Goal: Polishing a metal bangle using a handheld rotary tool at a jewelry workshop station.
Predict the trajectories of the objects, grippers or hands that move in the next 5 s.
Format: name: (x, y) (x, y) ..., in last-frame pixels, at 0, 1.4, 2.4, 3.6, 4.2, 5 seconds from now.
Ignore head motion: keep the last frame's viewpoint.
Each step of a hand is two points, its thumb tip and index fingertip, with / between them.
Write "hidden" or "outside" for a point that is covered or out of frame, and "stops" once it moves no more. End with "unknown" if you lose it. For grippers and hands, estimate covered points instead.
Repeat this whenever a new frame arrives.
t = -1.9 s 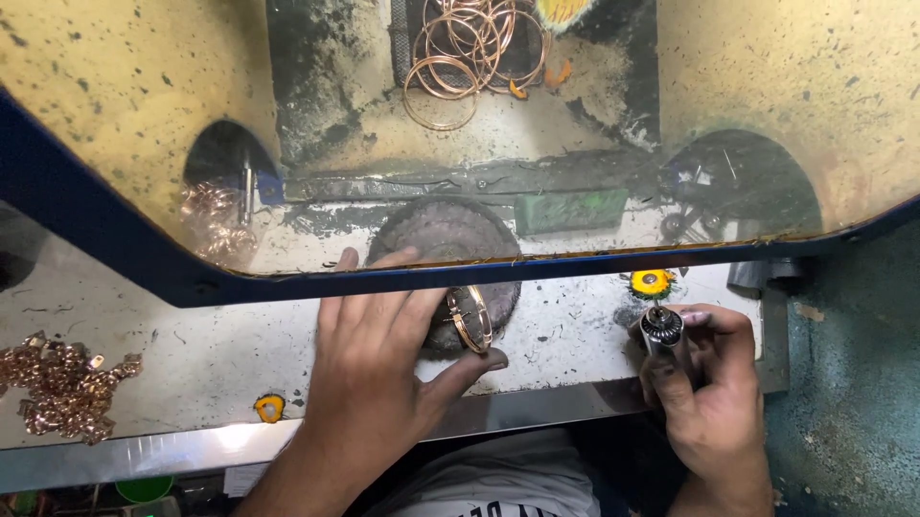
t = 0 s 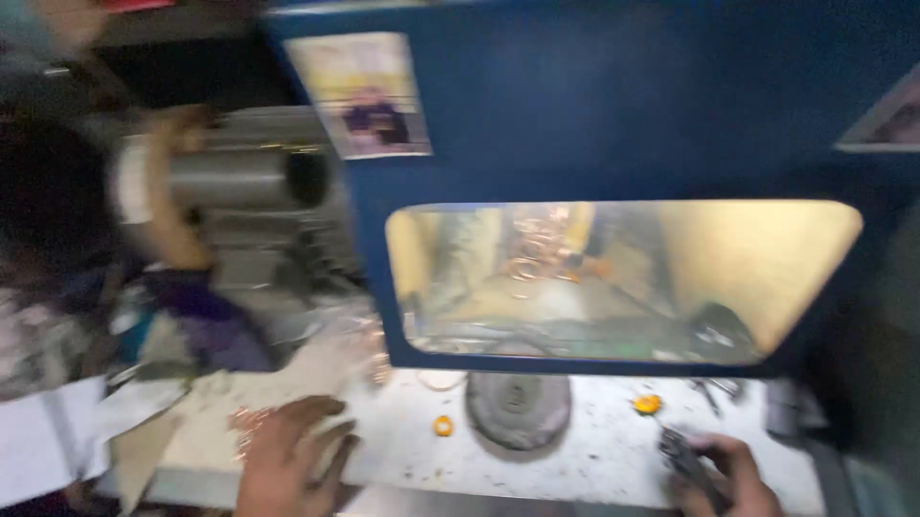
handheld rotary tool: (684, 457) (676, 477) (722, 474) (677, 464) (740, 456) (690, 446)
rose-gold bangle: hidden (612, 491) (672, 461) (607, 441) (653, 454) (623, 436)
left hand: (354, 439)/(351, 424) (505, 486)/(525, 464) (552, 410)/(578, 374) (602, 446)/(619, 430) (585, 455)/(600, 440) (574, 425)/(595, 415)
right hand: (678, 480)/(691, 447) (648, 486)/(635, 464) (690, 489)/(695, 491) (635, 469)/(638, 453) (697, 490)/(689, 495) (654, 460)/(639, 450)

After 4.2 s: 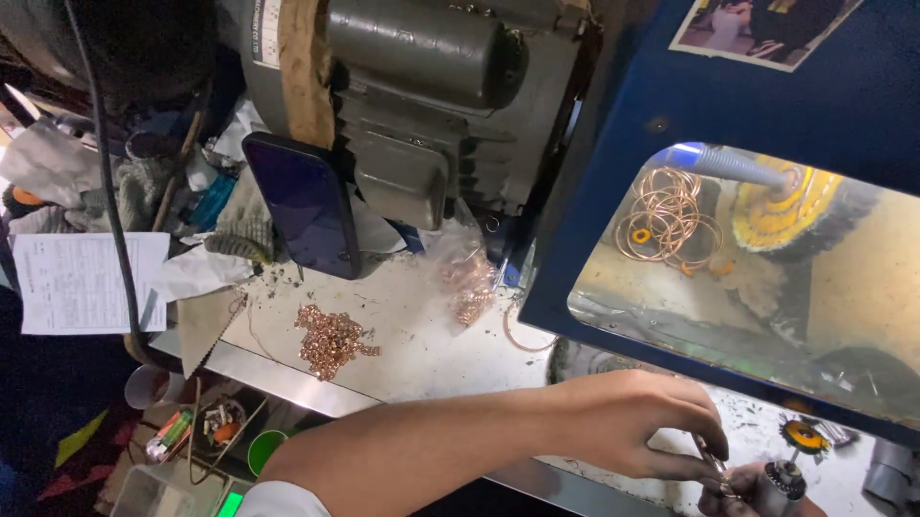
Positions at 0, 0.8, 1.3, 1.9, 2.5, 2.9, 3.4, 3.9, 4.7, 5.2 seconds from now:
handheld rotary tool: (778, 485) (779, 479) (800, 465) (815, 455) (755, 466) (762, 479) (765, 450) (785, 459) (732, 439) (727, 437)
rose-gold bangle: (714, 468) (720, 454) (707, 452) (695, 441) (684, 431) (652, 421) (695, 413) (706, 417) (671, 413) (670, 412)
left hand: (709, 473)/(721, 460) (696, 436)/(719, 431) (687, 428)/(726, 414) (687, 501)/(752, 454) (679, 476)/(721, 400) (671, 459)/(713, 401) (694, 458)/(716, 371) (702, 457)/(734, 396) (663, 437)/(706, 394) (662, 440)/(705, 388)
right hand: (721, 503)/(707, 504) (730, 481)/(712, 464) unknown

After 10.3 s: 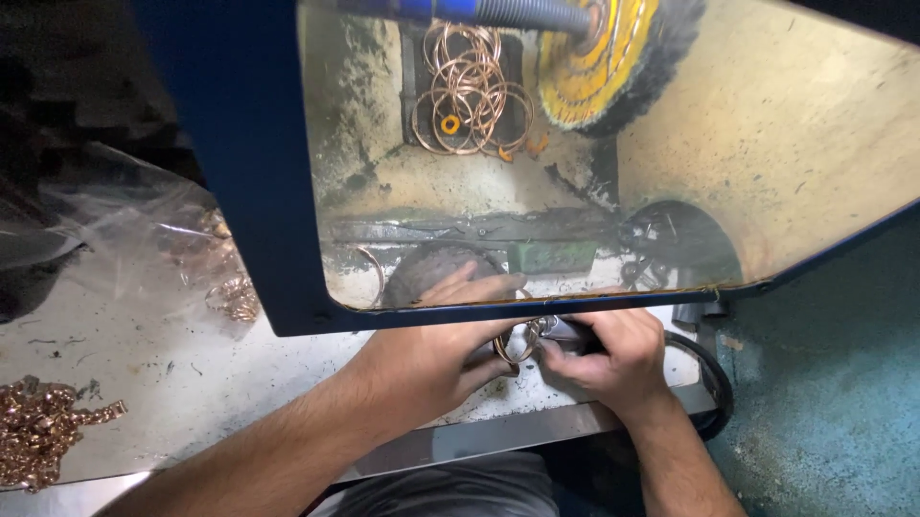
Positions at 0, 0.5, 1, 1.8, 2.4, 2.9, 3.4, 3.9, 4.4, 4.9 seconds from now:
handheld rotary tool: (569, 332) (581, 330) (570, 332) (567, 335) (574, 339) (572, 333) (575, 341) (634, 336) (612, 313) (637, 333)
rose-gold bangle: (515, 337) (511, 341) (512, 337) (516, 342) (523, 352) (525, 350) (521, 349) (538, 335) (547, 326) (544, 337)
left hand: (511, 368)/(538, 305) (516, 369)/(549, 313) (513, 373)/(524, 288) (519, 368)/(538, 309) (521, 363)/(553, 321) (526, 361)/(557, 325) (525, 370)/(553, 319) (537, 374)/(554, 291) (541, 370)/(562, 275) (535, 362)/(573, 318)
right hand: (543, 333)/(565, 312) (558, 334)/(578, 312) (543, 329)/(561, 306) (539, 339)/(562, 311) (544, 339)/(562, 316) (544, 333)/(565, 312) (554, 346)/(577, 319) (625, 339)/(639, 308) (595, 320)/(623, 297) (600, 336)/(645, 307)

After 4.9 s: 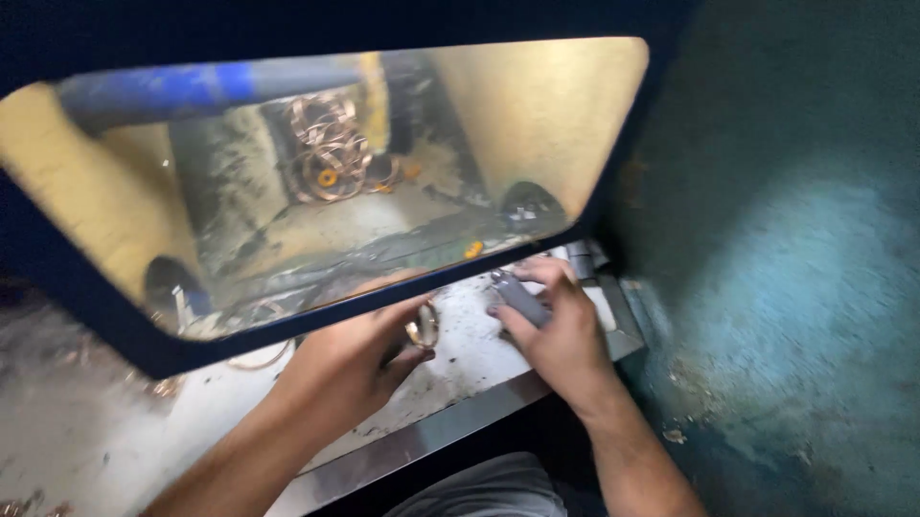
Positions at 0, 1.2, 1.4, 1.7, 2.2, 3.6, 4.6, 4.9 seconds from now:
handheld rotary tool: (520, 300) (467, 319) (465, 316) (465, 317) (463, 313) (473, 315) (473, 329) (475, 332)
rose-gold bangle: (423, 326) (414, 335) (412, 334) (411, 335) (412, 334) (409, 332) (407, 342) (408, 343)
left hand: (424, 350)/(440, 302) (420, 357)/(412, 305) (421, 356)/(417, 305) (420, 351)/(413, 307) (419, 350)/(413, 307) (422, 362)/(418, 292) (417, 355)/(422, 308) (418, 354)/(423, 307)
right hand: (494, 313)/(517, 276) (452, 328)/(461, 305) (450, 324)/(459, 301) (450, 326)/(464, 306) (445, 322)/(461, 297) (449, 322)/(466, 297) (450, 342)/(464, 314) (450, 342)/(462, 316)

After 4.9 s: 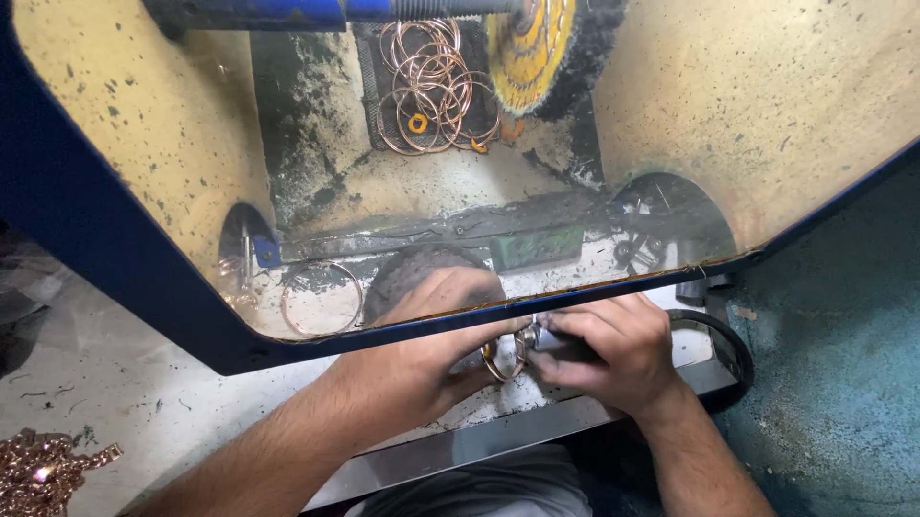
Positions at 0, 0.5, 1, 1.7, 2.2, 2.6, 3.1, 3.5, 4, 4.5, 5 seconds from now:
handheld rotary tool: (563, 342) (560, 338) (567, 328) (561, 346) (563, 346) (561, 327) (562, 349) (562, 348) (562, 330) (653, 312) (577, 316)
rose-gold bangle: (503, 355) (504, 356) (501, 357) (506, 362) (504, 362) (503, 358) (504, 364) (502, 362) (501, 355) (499, 335) (511, 322)
left hand: (511, 369)/(528, 316) (510, 374)/(531, 323) (508, 413)/(527, 323) (509, 389)/(534, 329) (510, 390)/(532, 327) (508, 382)/(527, 323) (508, 385)/(526, 327) (505, 385)/(525, 330) (505, 381)/(525, 319) (501, 379)/(513, 274) (518, 360)/(520, 272)
right hand: (531, 345)/(553, 321) (529, 348)/(552, 317) (534, 343)/(561, 309) (533, 357)/(547, 325) (531, 359)/(549, 329) (533, 338)/(558, 311) (532, 355)/(550, 327) (531, 358)/(551, 329) (535, 334)/(553, 314) (634, 325)/(663, 291) (563, 327)/(581, 291)

